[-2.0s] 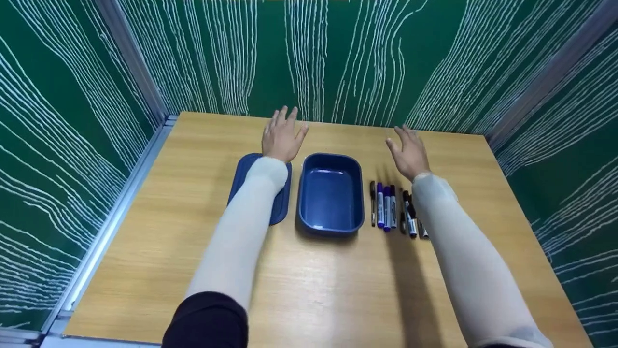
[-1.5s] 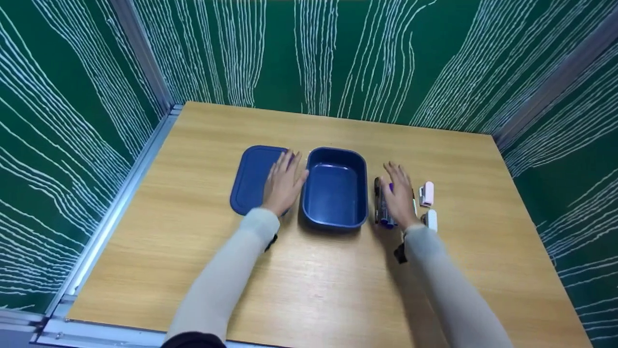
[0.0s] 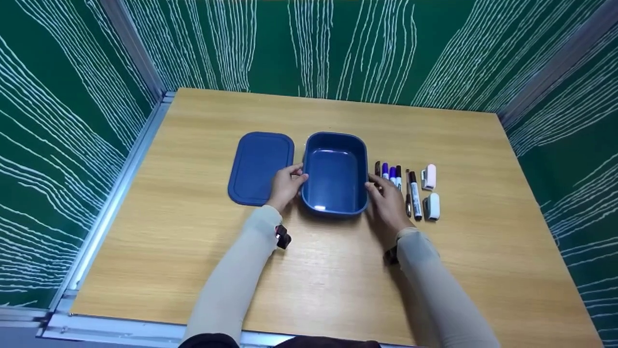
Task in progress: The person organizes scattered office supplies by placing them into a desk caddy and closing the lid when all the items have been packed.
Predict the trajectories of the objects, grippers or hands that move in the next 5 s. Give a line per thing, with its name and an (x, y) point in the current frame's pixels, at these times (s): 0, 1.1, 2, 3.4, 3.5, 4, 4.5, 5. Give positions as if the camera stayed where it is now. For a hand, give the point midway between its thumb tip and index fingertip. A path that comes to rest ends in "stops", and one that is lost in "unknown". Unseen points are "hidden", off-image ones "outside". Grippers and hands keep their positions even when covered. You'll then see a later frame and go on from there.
right hand: (380, 175) (391, 174) (390, 182) (388, 182) (388, 180) (391, 175) (395, 169) (390, 166)

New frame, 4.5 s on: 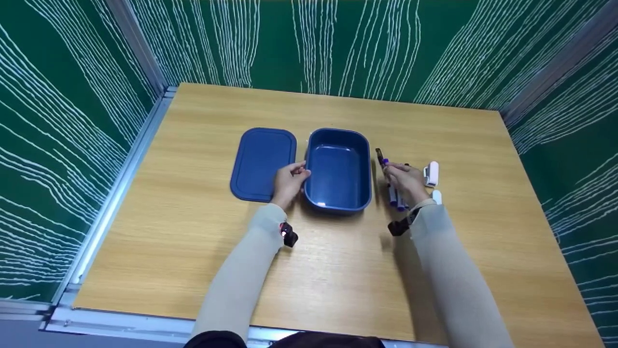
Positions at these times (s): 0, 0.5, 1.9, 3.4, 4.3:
thin black pen: (384, 169) (378, 164) (346, 156) (315, 176) (311, 177)
right hand: (398, 166) (392, 162) (361, 154) (329, 173) (327, 176)

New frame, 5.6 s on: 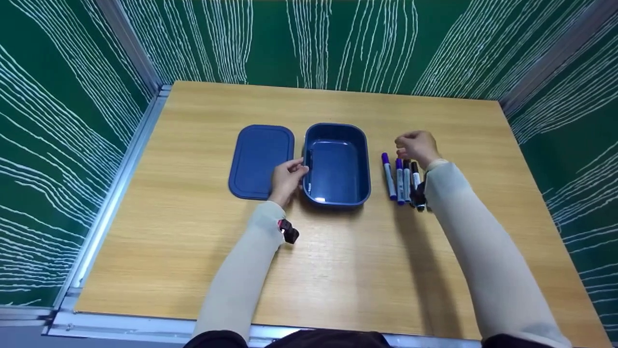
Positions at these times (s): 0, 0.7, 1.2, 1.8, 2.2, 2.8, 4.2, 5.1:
white marker with purple cap: (389, 177) (389, 177) (388, 176) (389, 176) (392, 171) (411, 140) (377, 145) (353, 146)
right hand: (409, 138) (403, 169) (399, 170) (398, 169) (401, 164) (414, 133) (390, 138) (366, 140)

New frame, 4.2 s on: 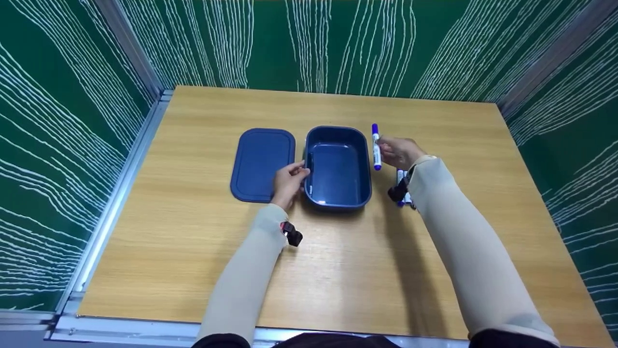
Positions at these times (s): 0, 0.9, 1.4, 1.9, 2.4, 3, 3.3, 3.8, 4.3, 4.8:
white marker with purple cap: (377, 147) (353, 149) (338, 152) (323, 155) (321, 162) (319, 173) stops
right hand: (389, 141) (367, 143) (350, 145) (336, 150) (334, 155) (333, 165) (331, 168) (329, 169) (328, 169) (336, 159)

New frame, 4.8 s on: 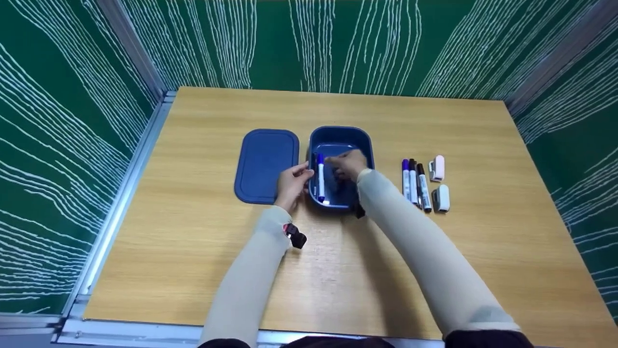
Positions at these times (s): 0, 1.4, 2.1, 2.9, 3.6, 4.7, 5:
white marker with purple cap: (407, 182) (407, 182) (407, 182) (405, 181) (422, 146) (368, 146) (353, 149)
right hand: (341, 160) (416, 172) (419, 174) (415, 173) (429, 134) (380, 136) (365, 139)

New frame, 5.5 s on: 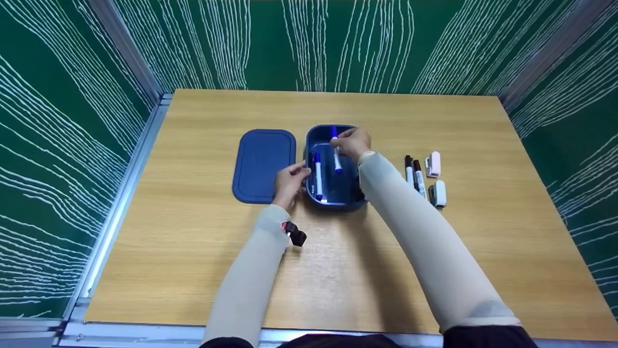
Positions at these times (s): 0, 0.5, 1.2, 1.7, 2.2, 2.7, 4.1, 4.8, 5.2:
white marker with purple cap: (336, 151) (327, 170) (323, 177) stops
right hand: (348, 140) (339, 160) (336, 169) (336, 166) (351, 155) (377, 145) (421, 170) (419, 171) (418, 163)

